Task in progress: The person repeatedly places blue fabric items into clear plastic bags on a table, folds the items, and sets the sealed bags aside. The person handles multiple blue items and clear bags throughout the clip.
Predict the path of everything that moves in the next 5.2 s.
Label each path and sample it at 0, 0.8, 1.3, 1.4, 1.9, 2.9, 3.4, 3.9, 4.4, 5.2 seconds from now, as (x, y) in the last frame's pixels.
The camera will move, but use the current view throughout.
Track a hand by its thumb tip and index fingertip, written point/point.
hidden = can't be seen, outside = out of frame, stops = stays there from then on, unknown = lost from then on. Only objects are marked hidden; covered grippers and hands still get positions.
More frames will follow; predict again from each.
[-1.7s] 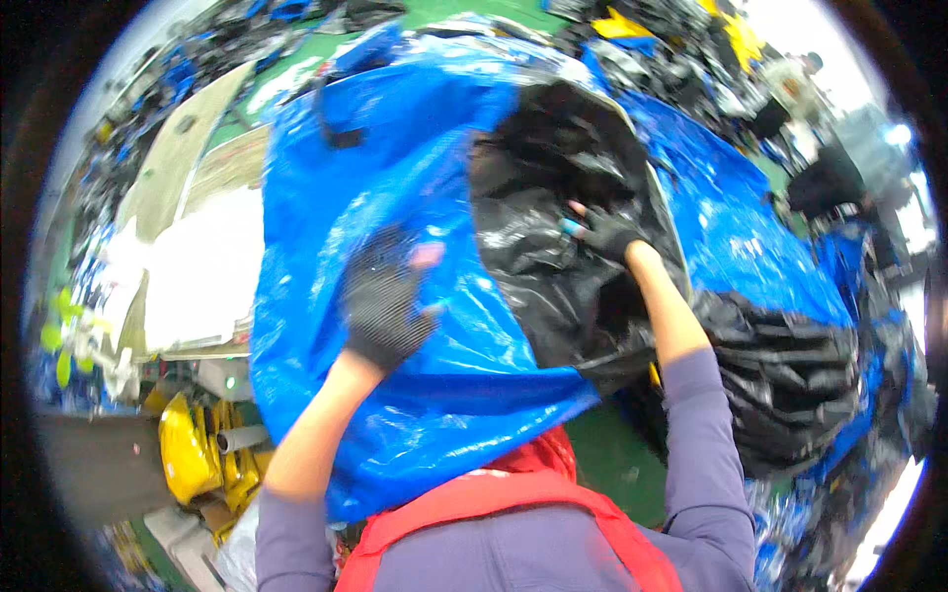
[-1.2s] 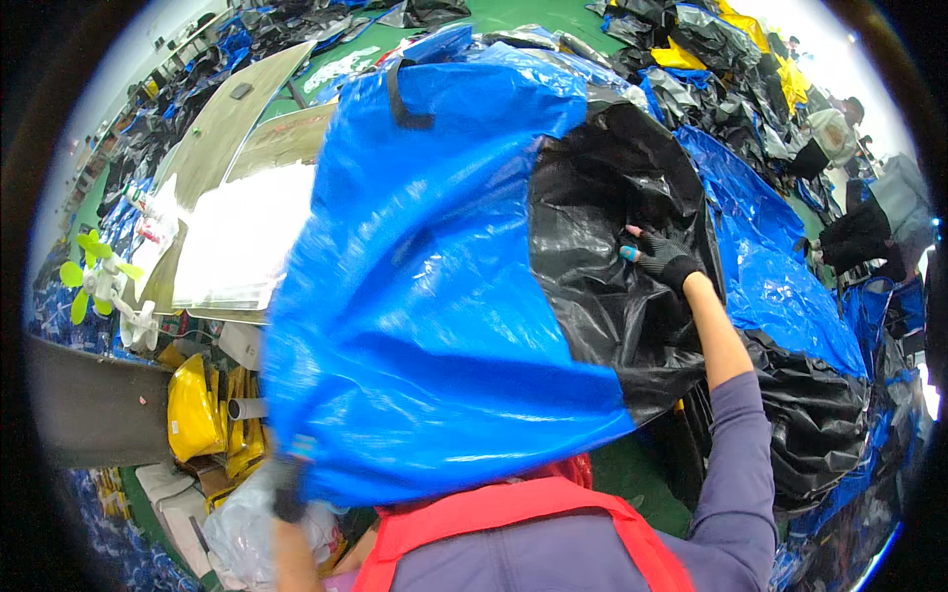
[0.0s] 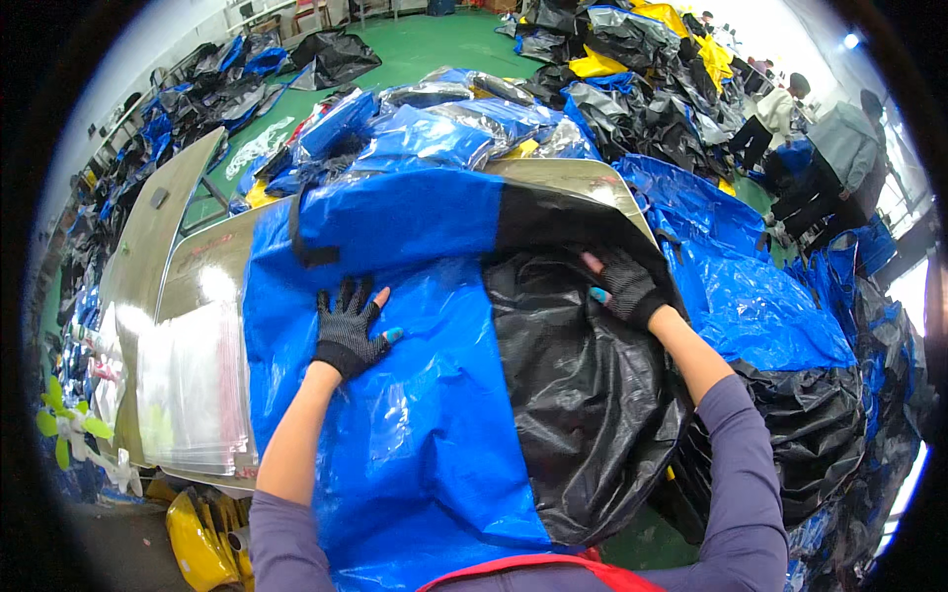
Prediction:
blue and black tarp bag: (452, 370) (452, 419) (455, 421) (456, 417) (461, 415) (488, 390) (469, 395) (503, 381) (523, 370) (539, 391)
left hand: (399, 334)/(389, 289) (238, 300)/(232, 281) (301, 388)/(265, 347) (293, 386)/(264, 356) (347, 336)/(322, 301) (329, 474)/(354, 449) (271, 465)/(264, 461) (335, 410)/(320, 374) (516, 397)/(528, 348) (524, 457)/(549, 431)
right hand: (566, 286)/(558, 249) (551, 380)/(518, 371) (558, 367)/(551, 309) (555, 373)/(547, 317) (624, 416)/(612, 373) (579, 367)/(589, 364) (589, 370)/(602, 362) (607, 361)/(612, 351) (627, 348)/(634, 307) (614, 335)/(617, 329)

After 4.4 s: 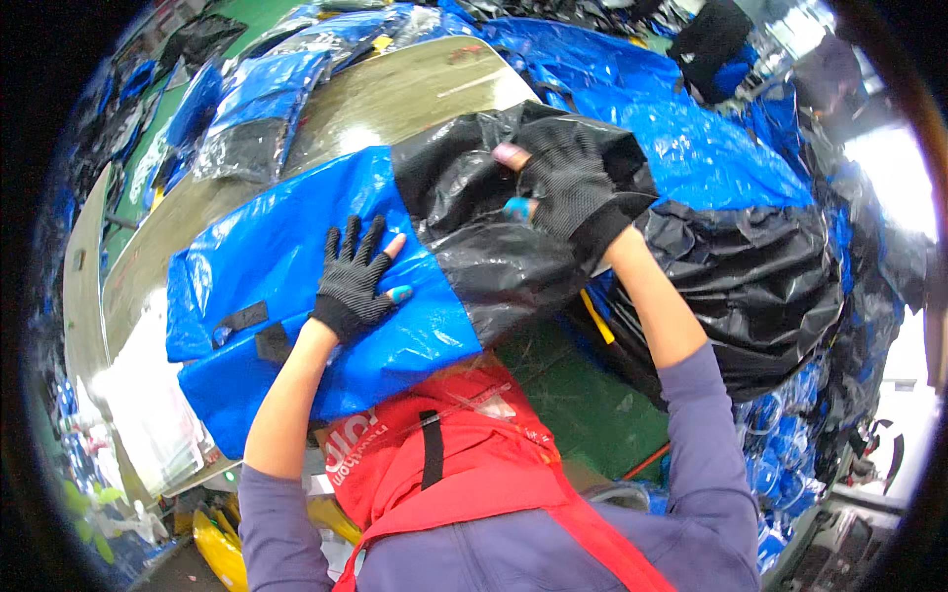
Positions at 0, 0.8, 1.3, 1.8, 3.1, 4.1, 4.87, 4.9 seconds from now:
blue and black tarp bag: (407, 259) (425, 276) (394, 299) (391, 281) (330, 302) (321, 295) (382, 254) (381, 254)
left hand: (409, 289)/(407, 235) (435, 349)/(455, 315) (222, 442)/(224, 427) (234, 373)/(204, 352) (484, 311)/(475, 253) (231, 355)/(196, 348) (412, 218)/(374, 192) (429, 219)/(394, 192)
right hand: (519, 207)/(514, 162) (492, 195)/(499, 188) (476, 187)/(497, 182) (470, 190)/(499, 186) (405, 285)/(395, 218) (294, 329)/(282, 257) (326, 339)/(313, 313) (325, 336)/(311, 311)

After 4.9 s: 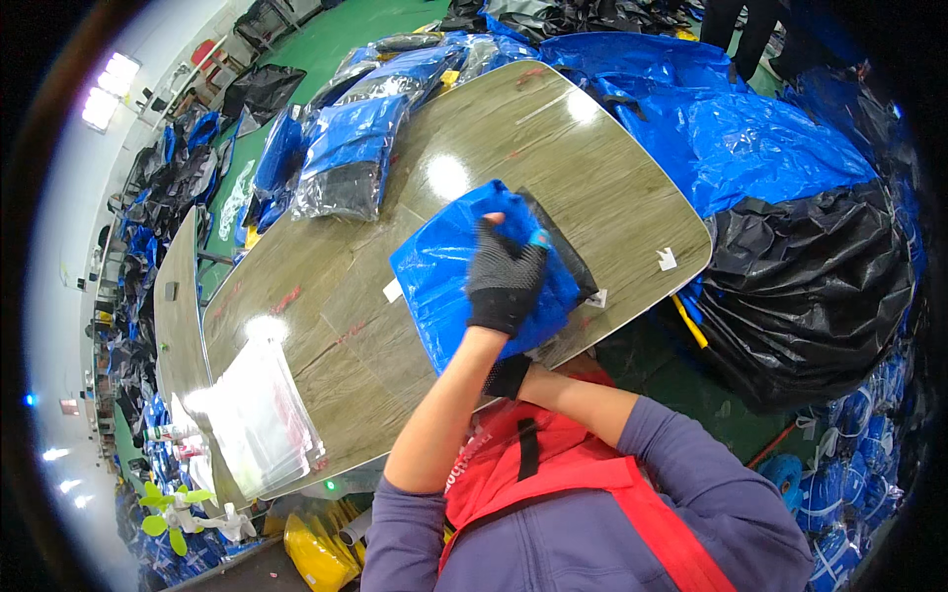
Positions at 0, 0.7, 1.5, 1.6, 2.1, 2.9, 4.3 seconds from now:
blue and black tarp bag: (486, 277) (489, 292) (586, 309) (584, 309) (618, 348) (522, 401) (492, 432)
clear plastic bag: (401, 314) (401, 314) (401, 314) (401, 314) (384, 320) (381, 352) (395, 364)
left hand: (527, 242)/(492, 220) (482, 230)/(483, 210) (621, 353)/(583, 288) (620, 349)/(582, 287) (447, 314)/(426, 284) (411, 361)/(413, 363) (441, 423)/(417, 397)
right hand: (436, 354)/(421, 332) (524, 342)/(516, 255) (636, 315)/(635, 287) (636, 321)/(637, 286) (674, 338)/(668, 309) (573, 389)/(576, 345) (519, 353)/(510, 344)

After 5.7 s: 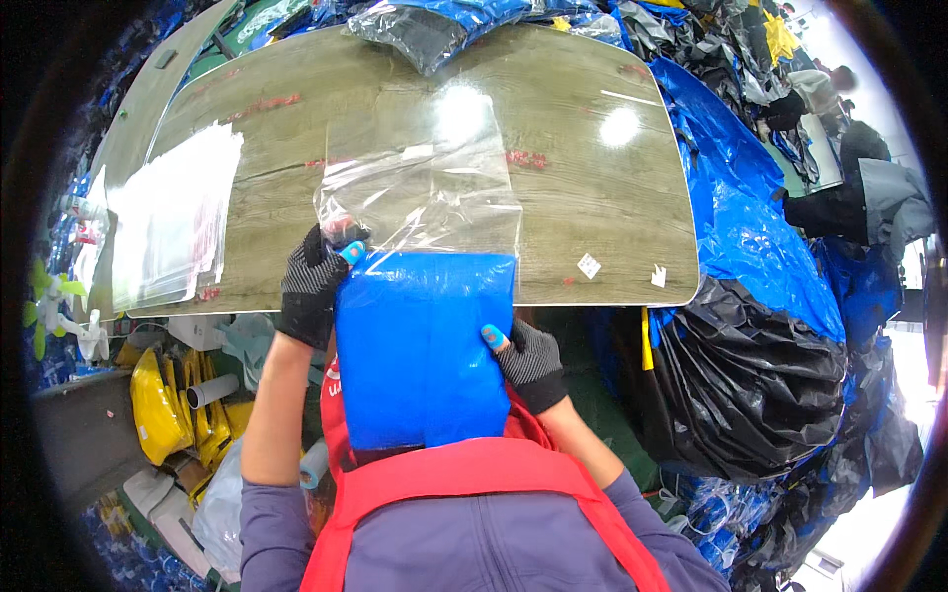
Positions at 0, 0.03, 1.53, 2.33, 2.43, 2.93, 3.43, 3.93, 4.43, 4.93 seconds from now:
blue and black tarp bag: (425, 351) (426, 350) (447, 366) (438, 367) (440, 365) (450, 352) (449, 329) (430, 367) (439, 361) (422, 362)
clear plastic bag: (422, 200) (421, 223) (436, 251) (435, 239) (425, 258) (427, 233) (448, 240) (428, 276) (434, 285) (415, 292)
left hand: (359, 256)/(347, 226) (360, 254)/(346, 224) (360, 324)/(358, 316) (366, 338)/(372, 324) (377, 384)/(380, 348) (379, 281)/(387, 287) (415, 420)/(403, 371) (388, 379)/(383, 340) (338, 333)/(351, 329) (383, 427)/(380, 392)
right hand: (482, 331)/(495, 330) (483, 330)/(498, 329) (502, 339)/(506, 313) (494, 347)/(495, 314) (499, 386)/(507, 333) (525, 365)/(526, 325) (518, 403)/(529, 362) (478, 379)/(487, 330) (500, 380)/(501, 326) (493, 403)/(494, 390)

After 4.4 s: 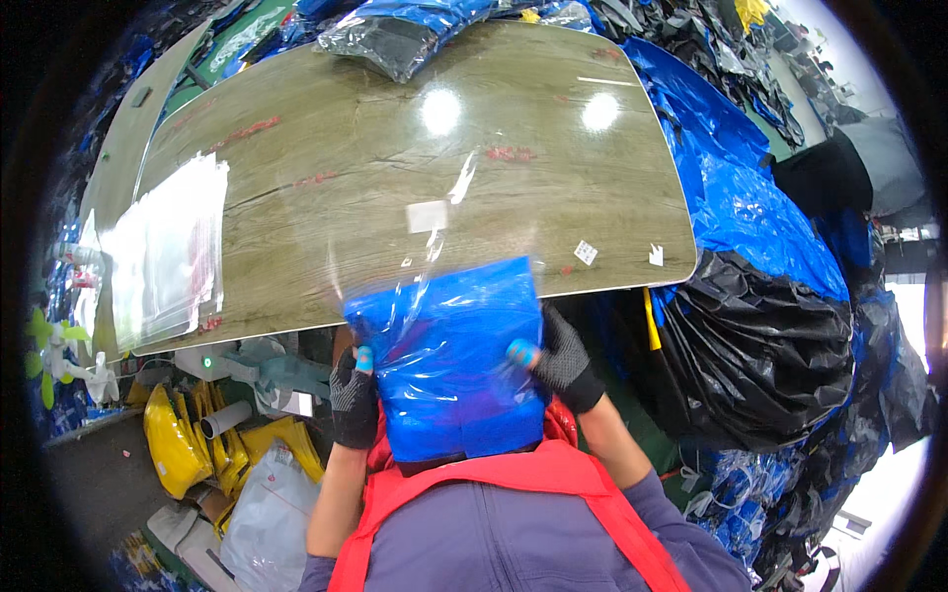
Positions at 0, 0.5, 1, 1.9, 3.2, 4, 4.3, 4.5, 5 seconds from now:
clear plastic bag: (437, 289) (419, 297) (443, 295) (431, 293) (430, 321) (423, 322) (423, 334) (442, 345) (429, 353)
left hand: (347, 346)/(359, 341) (402, 435)/(395, 401) (379, 364)/(385, 348) (377, 413)/(359, 337) (346, 365)/(365, 335) (397, 417)/(384, 360) (392, 404)/(380, 352) (384, 394)/(373, 354) (391, 415)/(386, 367)
right hand: (513, 375)/(508, 322) (508, 398)/(508, 386) (517, 355)/(495, 331) (506, 425)/(492, 384) (514, 350)/(504, 314) (508, 376)/(498, 326) (501, 366)/(492, 331) (496, 364)/(486, 336) (526, 317)/(486, 324)

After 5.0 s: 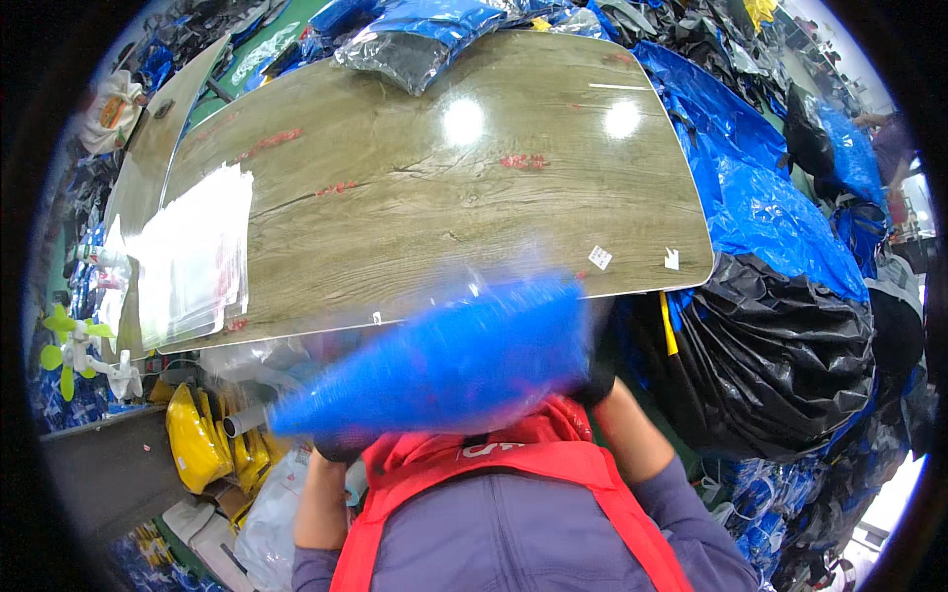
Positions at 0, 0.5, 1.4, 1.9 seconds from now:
left hand: (405, 414)/(402, 368) (374, 301)/(360, 255) (353, 298)/(362, 309) (357, 298)/(364, 294)
right hand: (539, 321)/(502, 329) (499, 292)/(492, 240) (522, 276)/(507, 265) (501, 269)/(496, 260)

